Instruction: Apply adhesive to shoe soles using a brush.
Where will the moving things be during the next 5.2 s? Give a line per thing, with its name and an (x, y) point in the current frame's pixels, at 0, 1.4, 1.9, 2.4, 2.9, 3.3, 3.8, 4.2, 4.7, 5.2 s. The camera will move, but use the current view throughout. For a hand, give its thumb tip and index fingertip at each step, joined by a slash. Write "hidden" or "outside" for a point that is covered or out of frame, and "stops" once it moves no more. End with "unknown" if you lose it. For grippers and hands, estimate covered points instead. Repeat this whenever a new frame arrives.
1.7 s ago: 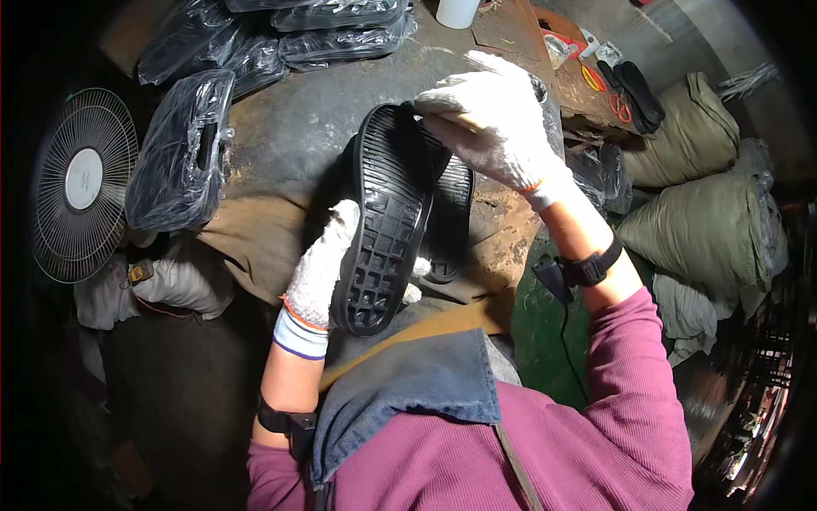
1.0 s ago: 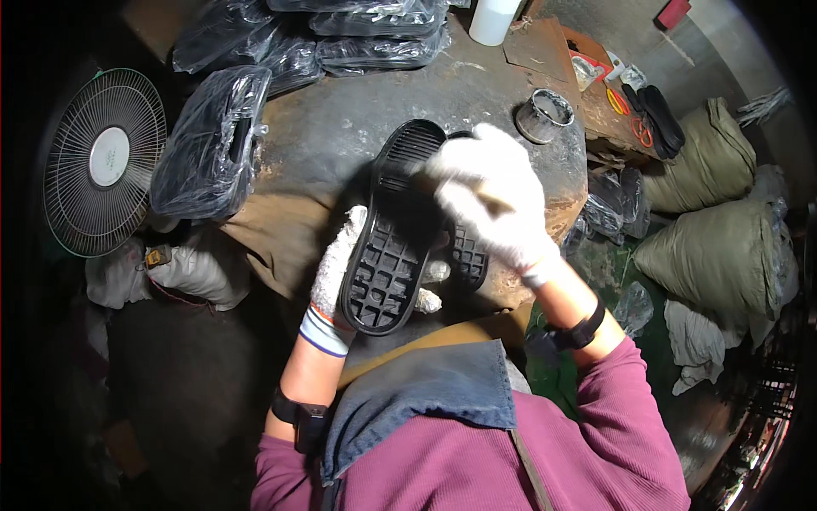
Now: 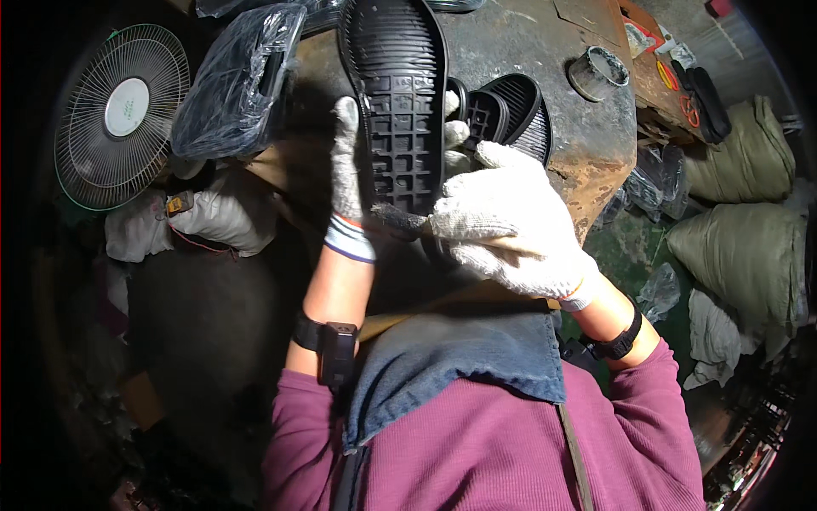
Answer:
wooden-handled glue brush: (437, 227) (545, 25) (628, 69) (606, 69) (661, 91) (543, 39) (465, 115) (487, 200) (544, 71) (491, 80)
black rubber shoe sole: (400, 109) (231, 372) hidden hidden hidden hidden hidden hidden hidden hidden
black rubber shoe sole: (456, 97) (456, 97) (456, 97) (419, 180) (418, 85) (460, 131) (446, 138) (419, 113) (447, 149) (439, 169)
left hand: (339, 101)/(440, 92) (206, 372)/(208, 330) (398, 180)/(380, 150) (379, 195)/(403, 169) (327, 107)/(465, 71) (391, 117)/(481, 126) (386, 124)/(463, 116) (355, 106)/(432, 114) (383, 143)/(451, 158) (379, 148)/(463, 157)
right hand: (454, 250)/(443, 228) (569, 34)/(547, 14) (634, 65)/(633, 60) (612, 72)/(607, 65) (676, 100)/(670, 97) (567, 44)/(554, 32) (475, 109)/(468, 98) (484, 204)/(476, 191) (534, 78)/(535, 71) (478, 84)/(472, 65)

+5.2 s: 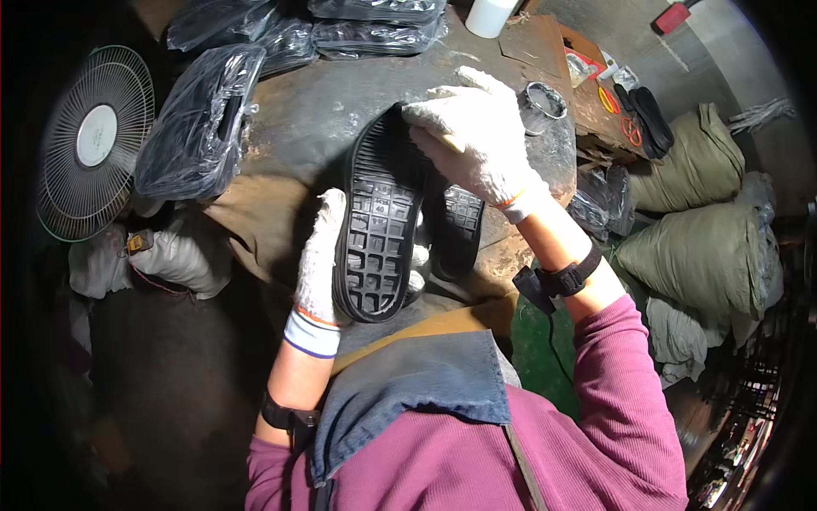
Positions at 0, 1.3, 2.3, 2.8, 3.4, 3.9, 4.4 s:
wooden-handled glue brush: (431, 128) (369, 274) (443, 175) (362, 154) (459, 109) (560, 103) (537, 98)
black rubber shoe sole: (383, 215) (351, 182) (400, 181) (251, 333) hidden hidden hidden
black rubber shoe sole: (410, 224) (410, 224) (410, 224) (410, 224) (410, 224) (412, 226) (440, 216)
left hand: (329, 196)/(406, 202) (301, 192)/(363, 174) (381, 217)/(385, 197) (216, 354)/(264, 327) (312, 226)/(312, 199) (410, 230)/(428, 224) (382, 175)/(404, 160)
right hand: (420, 132)/(414, 114) (375, 283)/(359, 266) (447, 184)/(435, 164) (372, 142)/(368, 128) (495, 117)/(478, 99) (562, 101)/(561, 94) (536, 100)/(535, 100)

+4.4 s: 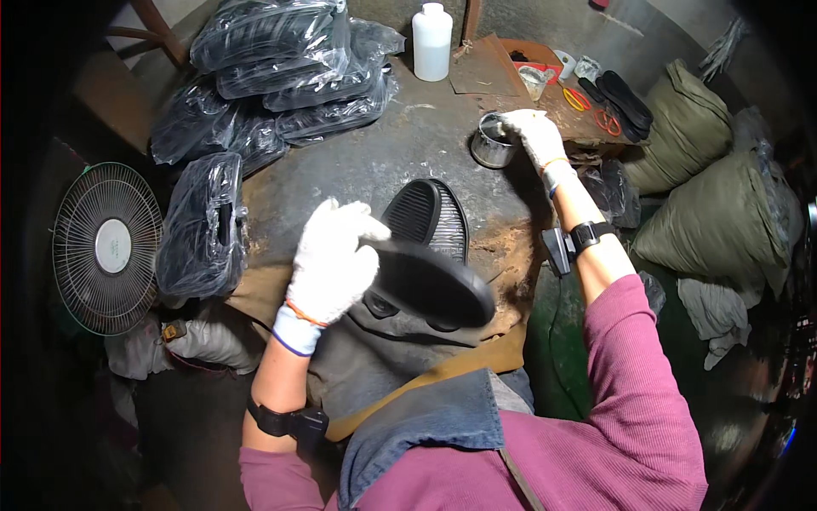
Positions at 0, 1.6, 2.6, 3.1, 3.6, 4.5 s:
wooden-handled glue brush: (506, 126) (403, 259) (433, 195) (406, 197) (418, 187) (374, 332)
black rubber shoe sole: (419, 280) (387, 231) (390, 260) (389, 272) (383, 271) (345, 238)
left hand: (362, 253)/(377, 235) (354, 239)/(401, 228) (354, 265)/(395, 264) (346, 267)/(406, 256) (338, 268)/(397, 256) (302, 255)/(355, 232)
right hand: (505, 129)/(505, 128) (409, 261)/(401, 247) (430, 200)/(425, 189) (402, 204)/(395, 190) (414, 204)/(409, 189) (392, 344)/(377, 332)

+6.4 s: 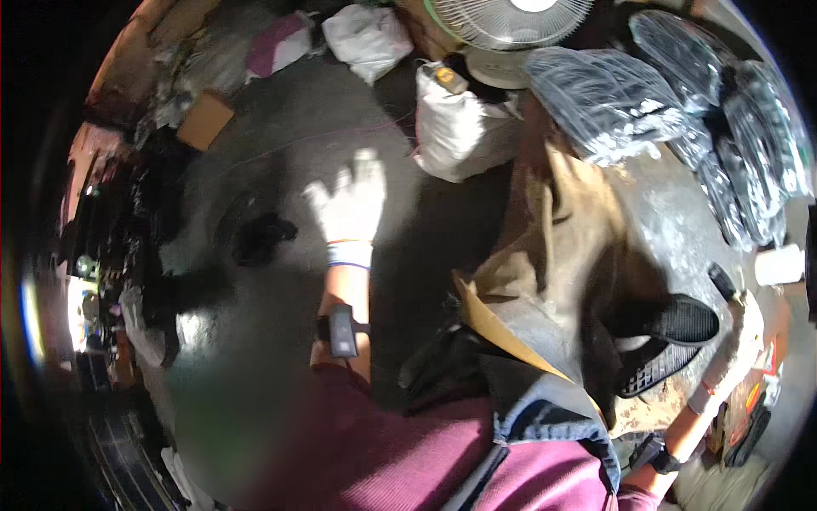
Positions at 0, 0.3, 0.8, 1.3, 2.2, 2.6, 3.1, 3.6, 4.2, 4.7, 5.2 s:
wooden-handled glue brush: (734, 298) (740, 313) (740, 359) (748, 370) (734, 327) (674, 349) (700, 355) (724, 343) (704, 324) (694, 308) (641, 342)
black rubber shoe sole: (657, 319) (657, 319) (633, 299) (680, 299) (663, 322) (663, 291) (662, 293) (651, 323) (634, 314) (638, 305) (653, 262)
left hand: (309, 187)/(344, 157) (614, 289)/(618, 269) (615, 291)/(619, 281) (687, 300)/(693, 311) (680, 294)/(685, 338) (666, 263)/(688, 294) (653, 287)/(656, 290) (664, 307)/(664, 330) (646, 285)/(664, 325) (645, 277)/(669, 314) (645, 236)/(671, 272)
right hand: (742, 318)/(744, 297) (749, 332)/(751, 318) (740, 351)/(739, 354) (749, 381)/(750, 370) (732, 333)/(739, 323) (673, 352)/(679, 341) (701, 355)/(701, 346) (717, 340)/(723, 335) (697, 321)/(708, 311) (688, 315)/(693, 302) (637, 358)/(645, 342)

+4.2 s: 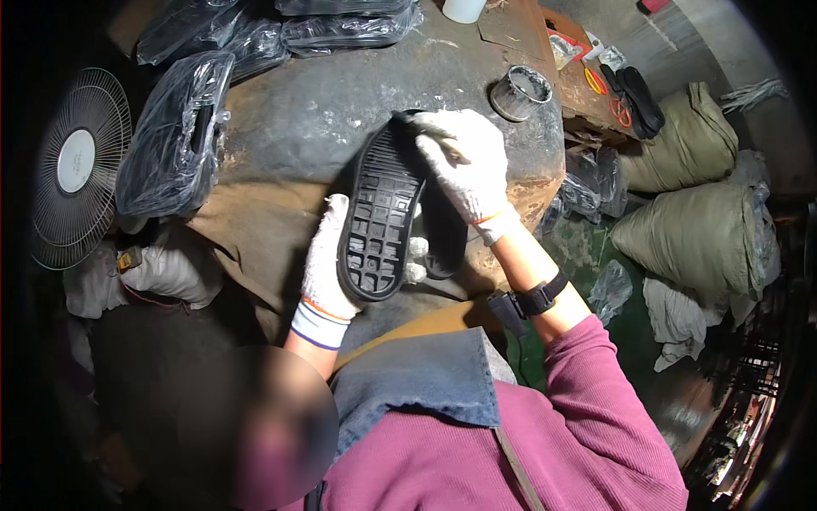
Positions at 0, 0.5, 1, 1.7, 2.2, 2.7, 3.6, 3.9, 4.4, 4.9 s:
wooden-handled glue brush: (431, 135) (393, 148) (367, 263) (374, 201) (380, 144) (393, 127) (530, 88) (559, 90) (516, 81) (449, 135)
black rubber shoe sole: (384, 207) (370, 201) (334, 163) (359, 131) (244, 343) hidden hidden hidden hidden hidden
black rubber shoe sole: (444, 224) (444, 224) (444, 224) (444, 224) (444, 224) (444, 224) (411, 168) (393, 94) (428, 163) (419, 179)
left hand: (335, 199)/(398, 192) (325, 198)/(384, 183) (283, 178)/(348, 153) (349, 209)/(353, 197) (233, 351)/(272, 329) (246, 300)/(233, 283) (404, 189)/(410, 166) (331, 131)/(415, 112) (379, 153)/(442, 157) (368, 160)/(437, 171)
right hand: (421, 144)/(418, 124) (396, 160)/(386, 145) (386, 274)/(367, 259) (366, 214)/(366, 192) (397, 128)/(390, 120) (447, 103)/(438, 91) (540, 89)/(535, 85) (572, 93)/(565, 86) (532, 92)/(523, 81) (464, 133)/(456, 119)

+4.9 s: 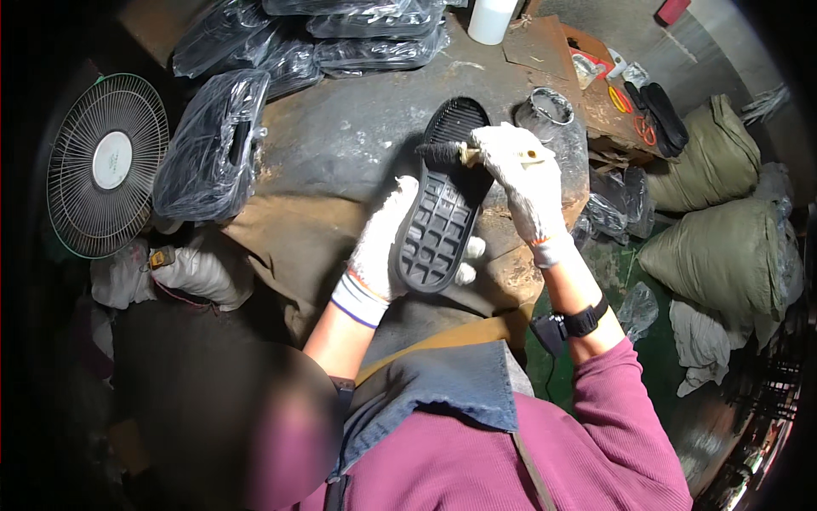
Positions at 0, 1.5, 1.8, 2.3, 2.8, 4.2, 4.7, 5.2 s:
wooden-handled glue brush: (472, 156) (462, 156) (450, 183) (430, 209) (395, 282) (396, 298) (433, 166) (483, 134)
black rubber shoe sole: (443, 198) (430, 233) (420, 242) (409, 227) (379, 188) (371, 181) (221, 432) hidden
left hand: (396, 178)/(462, 190) (387, 219)/(444, 227) (382, 225)/(440, 235) (371, 218)/(421, 211) (345, 202)/(399, 182) (360, 240)/(371, 225) (221, 448)/(224, 411) (194, 291)/(202, 281)
right hand: (486, 154)/(479, 140) (459, 163)/(454, 147) (451, 193)/(448, 181) (437, 216)/(431, 204) (406, 291)/(392, 277) (386, 306)/(373, 291) (448, 161)/(438, 143) (508, 137)/(497, 111)

